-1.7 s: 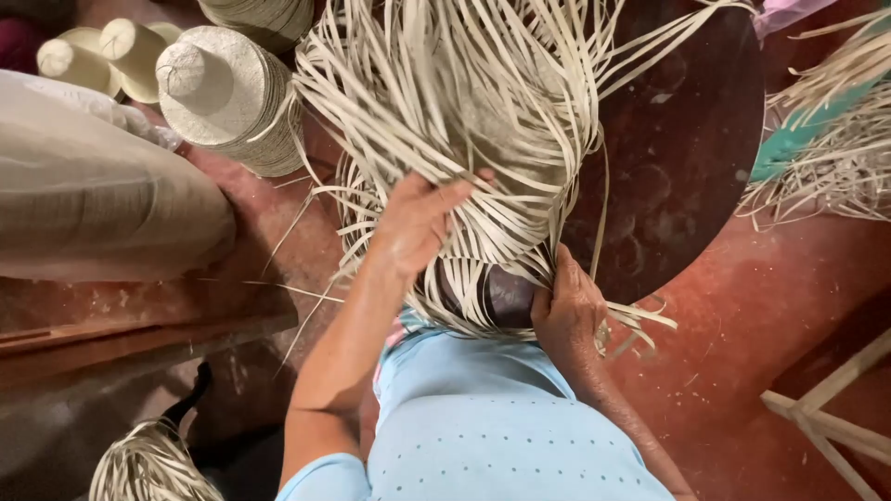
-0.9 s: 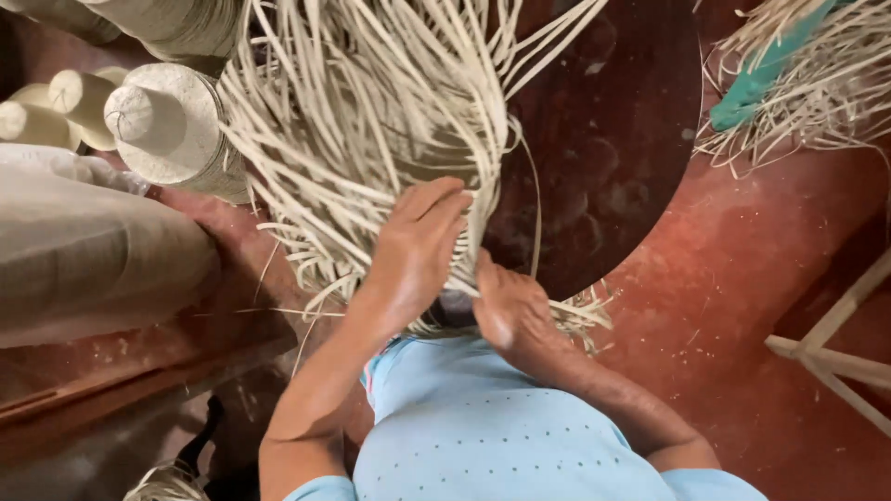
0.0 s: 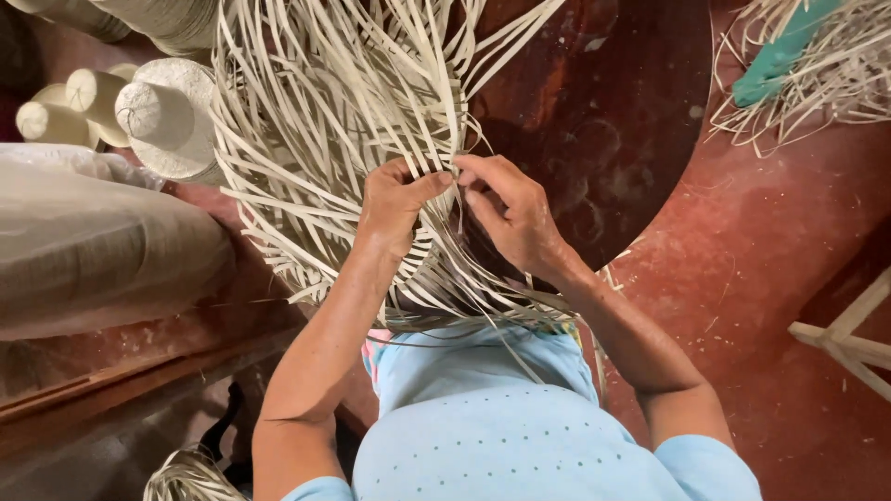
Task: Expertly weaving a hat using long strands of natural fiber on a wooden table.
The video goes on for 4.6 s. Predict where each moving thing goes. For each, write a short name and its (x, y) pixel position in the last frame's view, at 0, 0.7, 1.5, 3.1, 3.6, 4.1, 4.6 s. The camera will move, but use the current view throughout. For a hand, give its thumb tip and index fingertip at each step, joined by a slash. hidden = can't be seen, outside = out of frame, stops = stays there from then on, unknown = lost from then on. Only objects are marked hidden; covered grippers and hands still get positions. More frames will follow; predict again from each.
left hand: (442, 175)/(423, 187) (440, 162)/(421, 191) (463, 207)/(453, 167) (373, 197)/(382, 186) (432, 193)/(416, 194) (419, 197)/(427, 193) (411, 196)/(429, 193)
right hand: (470, 193)/(455, 161) (465, 188)/(463, 174) (473, 177)/(471, 166) (463, 190)/(470, 209) (438, 203)/(442, 215) (461, 198)/(465, 173) (425, 177)/(421, 176)

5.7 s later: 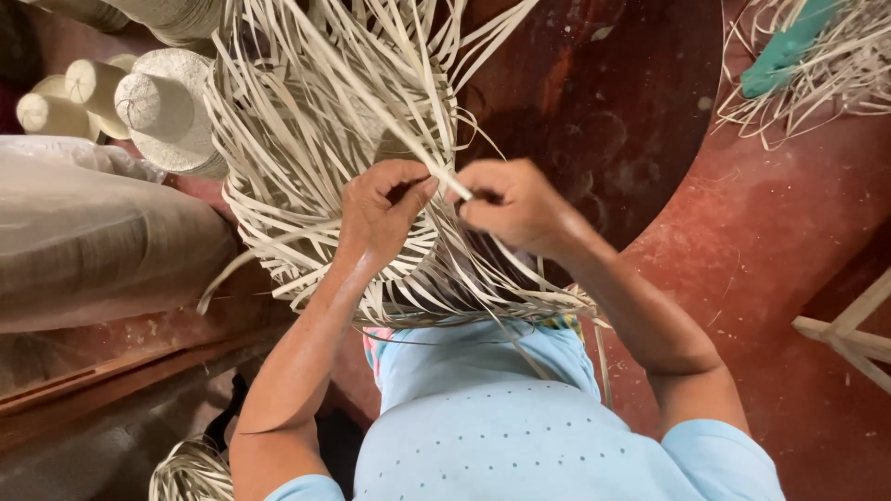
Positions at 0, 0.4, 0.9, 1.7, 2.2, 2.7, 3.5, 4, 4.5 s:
left hand: (435, 182)/(435, 186) (431, 187)/(434, 187) (434, 193)/(433, 189) (430, 202)/(427, 200) (430, 197)/(435, 209) (445, 182)/(441, 195) (447, 190)/(432, 211) (442, 190)/(436, 191) (452, 182)/(436, 202)
right hand: (460, 210)/(446, 200) (450, 218)/(449, 213) (446, 216)/(450, 207) (454, 182)/(433, 167) (442, 174)/(434, 165) (466, 238)/(480, 230) (474, 196)/(465, 191) (459, 176)/(458, 173) (435, 153)/(443, 146)

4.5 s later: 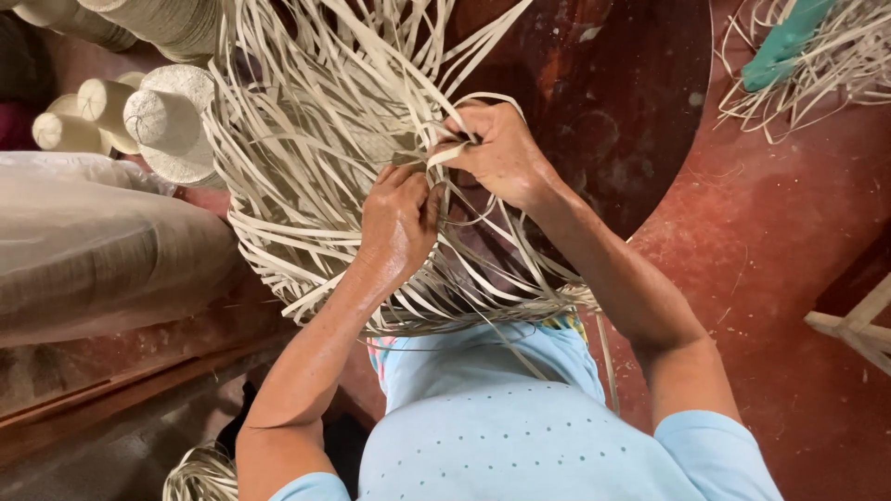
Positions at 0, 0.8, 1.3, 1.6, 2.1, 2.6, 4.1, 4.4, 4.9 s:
partly woven straw hat: (341, 164) (343, 164) (343, 164) (343, 160) (338, 164) (333, 170) (247, 221) (307, 213) (308, 199)
left hand: (445, 187)/(429, 206) (440, 190)/(426, 204) (439, 195)/(426, 206) (435, 186)/(423, 205) (436, 195)/(416, 212) (430, 189)/(417, 198) (327, 199)/(324, 203) (409, 198)/(399, 198) (413, 205)/(408, 201)
right hand: (426, 158)/(434, 151) (464, 202)/(457, 200) (459, 177)/(457, 177) (440, 173)/(448, 168) (454, 174)/(457, 163) (470, 214)/(509, 154) (354, 275)/(322, 251) (421, 328)/(398, 301) (415, 253)/(429, 211)

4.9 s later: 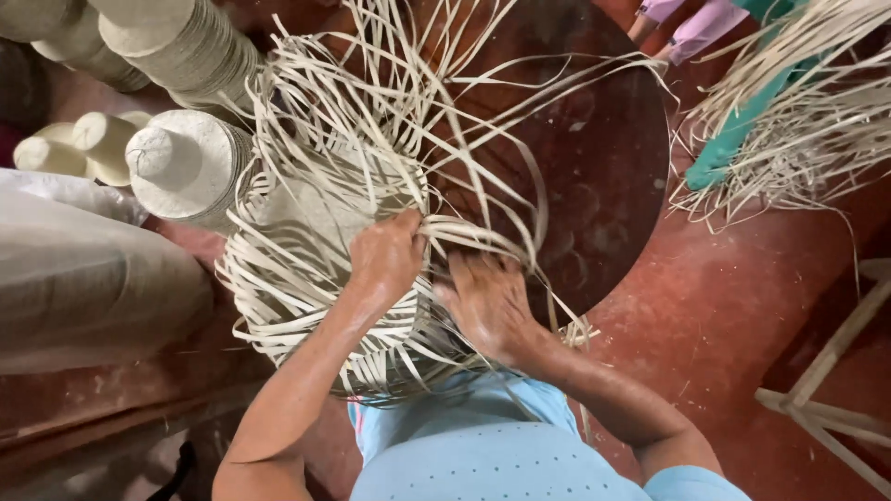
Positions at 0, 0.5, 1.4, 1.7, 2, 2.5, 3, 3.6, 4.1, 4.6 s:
partly woven straw hat: (334, 230) (331, 226) (329, 237) (323, 236) (320, 243) (316, 245) (309, 248) stops
left hand: (425, 246)/(419, 243) (411, 232)/(406, 231) (420, 267)/(387, 263) (419, 263)/(383, 277) (417, 266)/(382, 281) (410, 262)/(379, 276) (391, 261)/(381, 268) (400, 257)/(370, 246) (393, 256)/(372, 246) (383, 252)/(377, 270)
right hand: (431, 285)/(445, 249) (437, 305)/(450, 302) (431, 325)/(429, 319) (415, 317)/(414, 311) (423, 260)/(427, 247) (671, 113)/(661, 121) (424, 267)/(411, 258) (393, 257)/(375, 243) (391, 265)/(380, 246) (358, 384)/(335, 358)

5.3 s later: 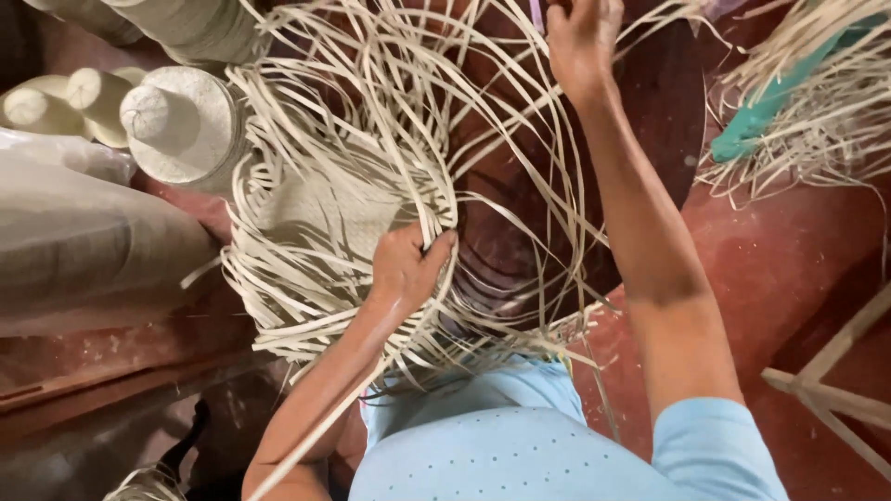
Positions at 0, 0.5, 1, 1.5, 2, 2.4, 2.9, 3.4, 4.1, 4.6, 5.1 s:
partly woven straw hat: (345, 216) (350, 203) (367, 190) (365, 190) (365, 177) (356, 170) (365, 170) (353, 183) (375, 187) (373, 202) (363, 203)
small purple knife: (537, 17) (559, 17) (528, 27) (534, 144) (506, 142) (380, 215) (216, 198) (225, 235) hidden hidden hidden
left hand: (450, 234)/(425, 263) (461, 215)/(433, 243) (476, 222)/(453, 249) (476, 218)/(460, 231) (452, 208)/(439, 188) (386, 200)/(381, 187) (196, 198)/(199, 202) (215, 241)/(215, 229) (336, 312)/(341, 311) (340, 287)/(343, 292) (355, 263)/(359, 261)
right hand: (560, 18)/(552, 6) (560, 11)/(569, 0) (534, 18)/(537, 27) (560, 161)/(540, 148) (531, 173)/(526, 149) (411, 212)/(393, 175) (440, 210)/(446, 190) (444, 213)/(439, 204) (461, 206)/(453, 195) (449, 206)/(438, 195) (450, 204)/(440, 191)

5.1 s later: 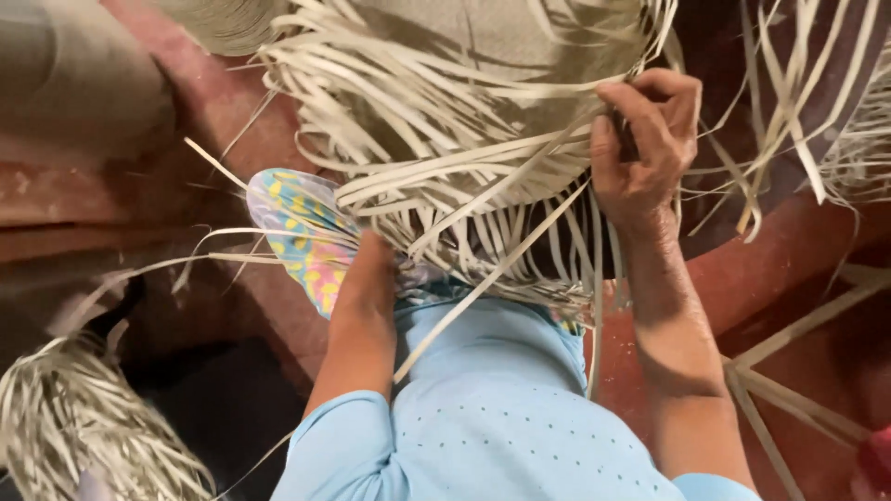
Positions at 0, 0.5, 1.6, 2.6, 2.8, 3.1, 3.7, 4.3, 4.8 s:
partly woven straw hat: (480, 77) (483, 77) (526, 50) (453, 81) (458, 83) (457, 83) (480, 82) (473, 83) (471, 80)
left hand: (373, 158)/(377, 157) (351, 170)/(354, 160) (606, 169)/(625, 164) (537, 144)/(525, 135) (532, 147)/(526, 146) (525, 144)/(525, 149) (541, 154)/(540, 155) (545, 150)/(539, 158) (534, 138)/(537, 135)
right hand: (606, 112)/(601, 89) (600, 120)/(592, 95) (598, 193)/(583, 177) (514, 239)/(525, 238) (530, 238)/(540, 225) (570, 216)/(622, 151) (571, 122)/(564, 110) (564, 141)/(564, 135) (577, 118)/(570, 121)

